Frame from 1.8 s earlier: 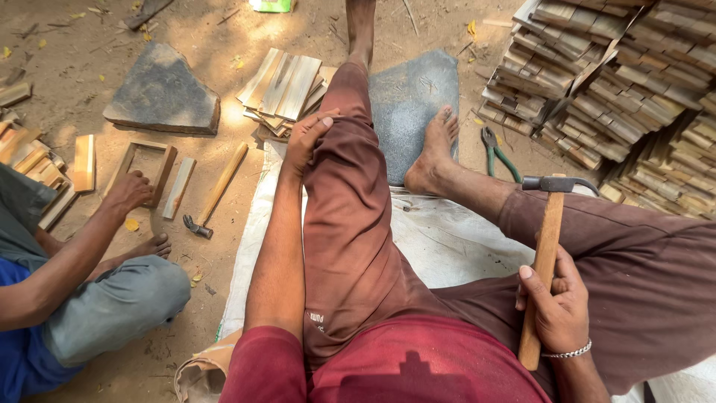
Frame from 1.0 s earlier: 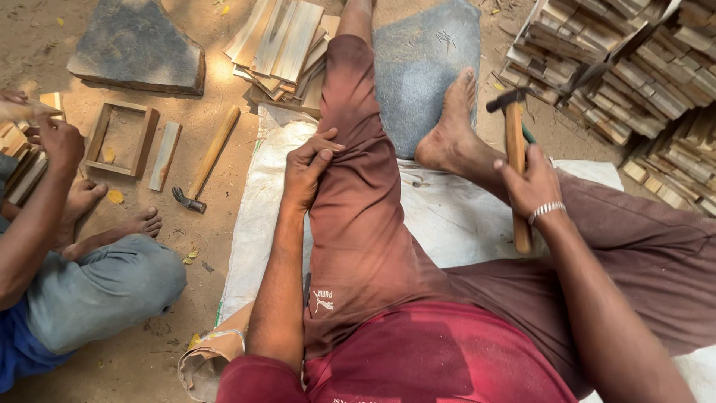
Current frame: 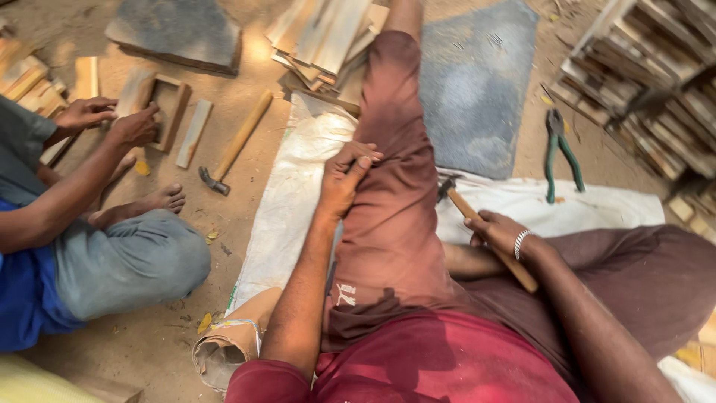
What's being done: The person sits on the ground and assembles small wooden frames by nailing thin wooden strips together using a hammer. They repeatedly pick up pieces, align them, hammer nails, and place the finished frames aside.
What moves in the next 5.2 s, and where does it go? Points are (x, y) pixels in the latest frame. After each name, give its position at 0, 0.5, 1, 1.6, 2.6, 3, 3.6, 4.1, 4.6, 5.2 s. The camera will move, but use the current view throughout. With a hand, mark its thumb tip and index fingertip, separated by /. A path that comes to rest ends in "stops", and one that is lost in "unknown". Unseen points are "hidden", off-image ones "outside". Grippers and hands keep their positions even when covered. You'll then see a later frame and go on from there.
stack of thin wooden strips: (322, 45) (322, 45) (322, 45) (322, 41) (290, 47) (289, 55) (278, 56) stops
pale wooden strip: (341, 34) (341, 34) (341, 34) (329, 24) (292, 32) (295, 42) (280, 44) (330, 36) (477, 110) (472, 114)
grey-streaked wooden strip: (317, 29) (317, 29) (317, 29) (309, 21) (272, 24) (272, 34) (259, 30) (314, 7) (479, 86) (474, 90)
orange-tinted wooden strip: (295, 25) (295, 25) (295, 25) (287, 17) (256, 16) (254, 25) (244, 26) outside (480, 68) (476, 75)
left hand: (370, 157)/(375, 160) (334, 101)/(333, 94) (327, 39)/(257, 34) (273, 43)/(283, 78) (238, 42)/(229, 74) (237, 63)/(242, 89) (290, 66)/(215, 38) (321, 43)/outside (450, 119)/(442, 56) (448, 120)/(429, 74)
right hand: (466, 220)/(470, 230) (446, 106)/(449, 98) outside outside outside outside/(316, 3) (259, 13)/outside (356, 4)/outside (494, 108)/(514, 72) (494, 133)/(526, 104)

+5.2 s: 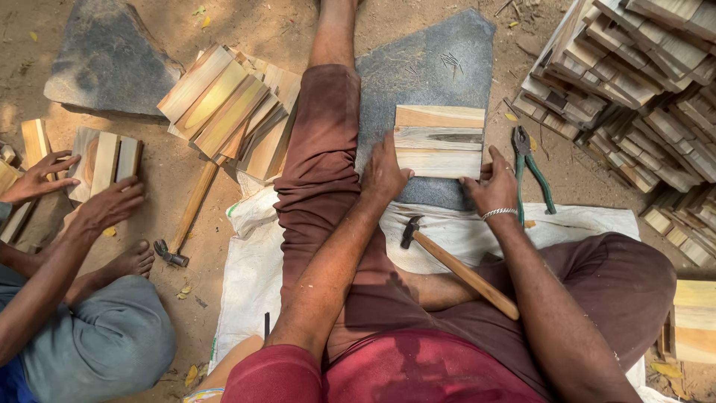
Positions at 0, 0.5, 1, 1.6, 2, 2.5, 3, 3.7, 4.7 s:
claw hammer with wooden handle: (461, 270) (461, 270) (461, 270) (441, 262) (451, 263) (500, 210) (496, 205) (485, 196) (478, 196)
left hand: (413, 175)/(388, 127) (411, 171)/(403, 155) (431, 144)/(423, 122) (444, 57)/(447, 60) (424, 79)/(430, 72) (444, 152)/(443, 151) (444, 149)/(443, 152) (439, 149)/(440, 151) (432, 158)/(434, 138)
right hand: (462, 184)/(494, 150) (468, 171)/(478, 156) (465, 178)/(493, 150) (436, 268)/(436, 230) (450, 269)/(446, 231) (491, 225)/(521, 191) (487, 221)/(514, 186) (479, 212)/(495, 175) (470, 210)/(488, 175)

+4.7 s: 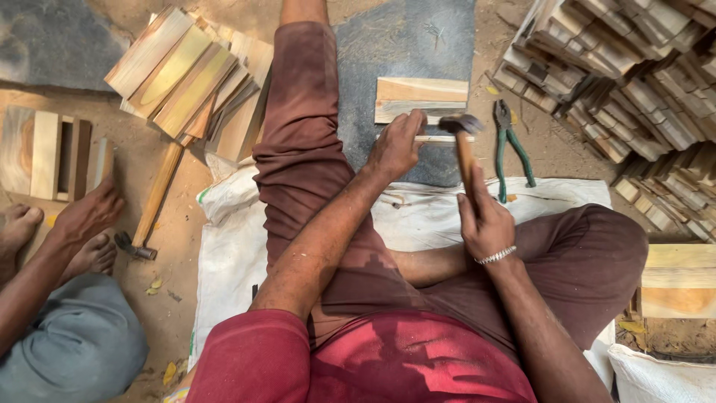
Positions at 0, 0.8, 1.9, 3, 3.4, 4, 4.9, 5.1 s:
claw hammer with wooden handle: (468, 179) (456, 171) (470, 146) (497, 128) (522, 201) (472, 168) (491, 190) (487, 188)
pale wooden strip: (431, 139) (428, 156) (424, 163) (430, 168) (447, 140) (433, 131) (428, 159) (426, 161)
grey-streaked wooden strip: (423, 111) (423, 111) (425, 131) (424, 140) (447, 131) (433, 122) (429, 134) (427, 136)
left hand: (420, 142)/(421, 120) (409, 168)/(419, 154) (398, 147)/(388, 125) (410, 179)/(417, 148) (409, 136)/(416, 127) (403, 129)/(411, 120) (394, 152)/(407, 126) (397, 160)/(408, 134)
right hand: (460, 196)/(478, 159) (446, 184)/(464, 147) (453, 157)/(473, 145) (495, 148)/(501, 133) (503, 213)/(535, 175) (476, 188)/(480, 142) (480, 201)/(505, 163) (465, 194)/(476, 154)

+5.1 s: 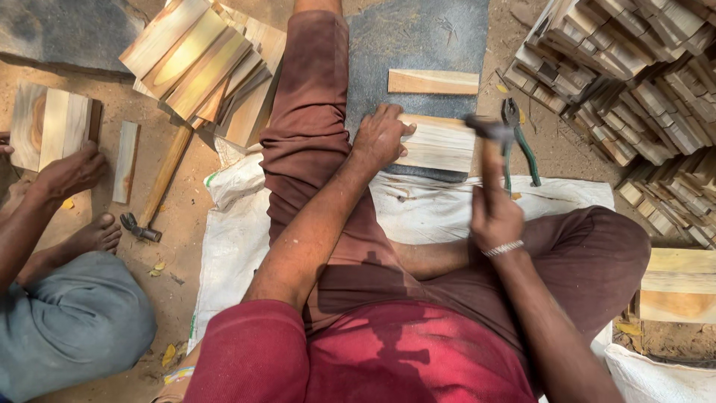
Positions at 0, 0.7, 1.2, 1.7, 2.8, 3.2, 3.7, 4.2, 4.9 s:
claw hammer with wooden handle: (492, 185) (493, 193) (539, 195) (508, 188) (509, 190) (534, 185) (493, 175) (494, 175) (484, 171)
pale wooden strip: (432, 157) (438, 150) (453, 144) (460, 143) (457, 182) (449, 140) (438, 140) stops
grey-streaked wooden strip: (434, 131) (437, 142) (452, 126) (457, 128) (460, 158) (452, 130) (438, 132) stops
left hand: (404, 154)/(416, 129) (397, 148)/(409, 144) (450, 133)/(448, 122) (447, 136)/(444, 127) (424, 176)/(427, 143) (408, 142)/(417, 131) (399, 139)/(410, 131) (439, 37)/(440, 42) (442, 26)/(452, 14)
right hand: (470, 190)/(484, 151) (477, 202)/(494, 161) (516, 213)/(562, 171) (500, 205)/(541, 164) (495, 205)/(529, 168) (513, 200)/(557, 177) (480, 186)/(508, 149) (479, 190)/(510, 154) (472, 188)/(496, 150)

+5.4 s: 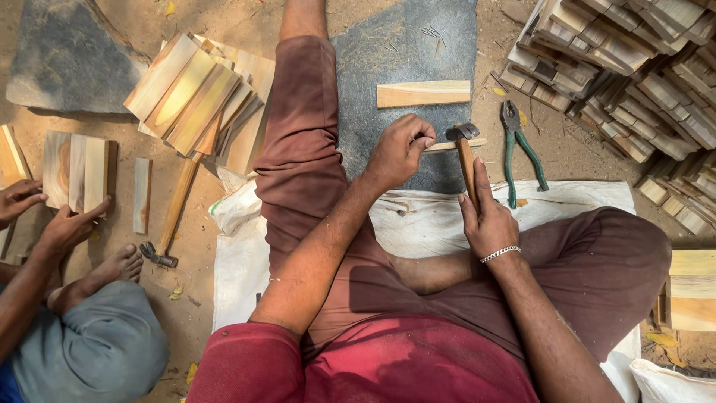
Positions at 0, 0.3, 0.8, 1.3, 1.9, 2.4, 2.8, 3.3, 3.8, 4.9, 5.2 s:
claw hammer with wooden handle: (470, 181) (470, 180) (470, 182) (473, 192) (479, 194) (481, 190) (493, 201) (471, 174) (464, 180) (447, 154) (452, 154)
pale wooden strip: (444, 148) (444, 146) (444, 147) (441, 145) (439, 145) (444, 152) (442, 150) (438, 142) (436, 149) (427, 166) (432, 170)
grey-streaked wooden strip: (444, 144) (444, 143) (444, 144) (441, 141) (439, 141) (444, 144) (441, 141) (437, 138) (435, 138) (425, 138) (430, 141)
left hand: (430, 140)/(429, 140) (429, 141)/(427, 142) (430, 141)/(429, 146) (430, 143)/(429, 142) (428, 142)/(428, 140) (430, 144)/(428, 143) (406, 148)/(410, 142) (405, 152)/(412, 140) (406, 161)/(413, 142) (417, 175)/(414, 136) (417, 177)/(414, 138)
right hand: (461, 199)/(484, 158) (460, 199)/(482, 159) (459, 200)/(482, 161) (470, 212)/(483, 172) (473, 214)/(489, 177) (472, 207)/(491, 164) (476, 210)/(500, 170) (477, 209)/(488, 165) (466, 209)/(479, 169) (444, 173)/(456, 135) (448, 167)/(464, 131)

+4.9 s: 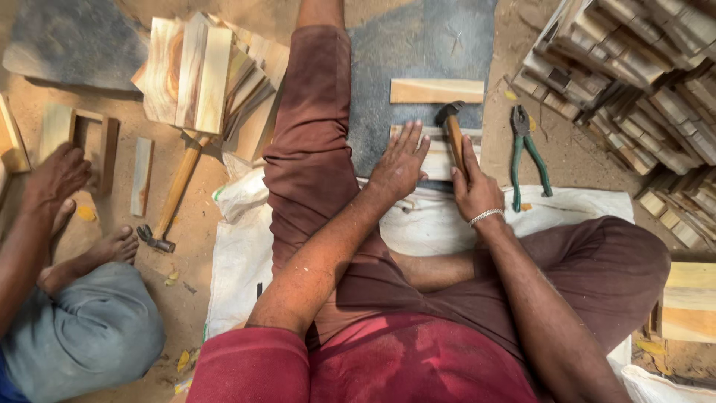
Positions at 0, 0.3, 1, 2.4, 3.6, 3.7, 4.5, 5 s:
claw hammer with wooden handle: (459, 157) (464, 157) (486, 144) (480, 144) (503, 69) (504, 87) (518, 144) (572, 210)
pale wooden strip: (436, 168) (441, 173) (434, 180) (432, 182) (442, 177) (439, 183) (432, 185) (444, 184)
grey-streaked wooden strip: (436, 140) (441, 144) (437, 153) (432, 154) (442, 150) (441, 156) (439, 161) (448, 178)
orange-tinted wooden strip: (436, 91) (436, 91) (436, 91) (436, 91) (436, 91) (436, 91) (413, 152) (374, 254)
left hand: (427, 176)/(427, 137) (427, 178)/(426, 139) (408, 145)/(399, 122) (401, 148)/(394, 132) (419, 191)/(423, 137) (416, 193)/(423, 139) (415, 148)/(398, 97) (399, 171)/(409, 170)
right hand: (455, 175)/(469, 139) (459, 170)/(478, 135) (465, 152)/(483, 142) (458, 155)/(481, 141) (499, 74)/(497, 86) (500, 80)/(508, 90) (494, 148)/(504, 143) (550, 220)/(555, 208)

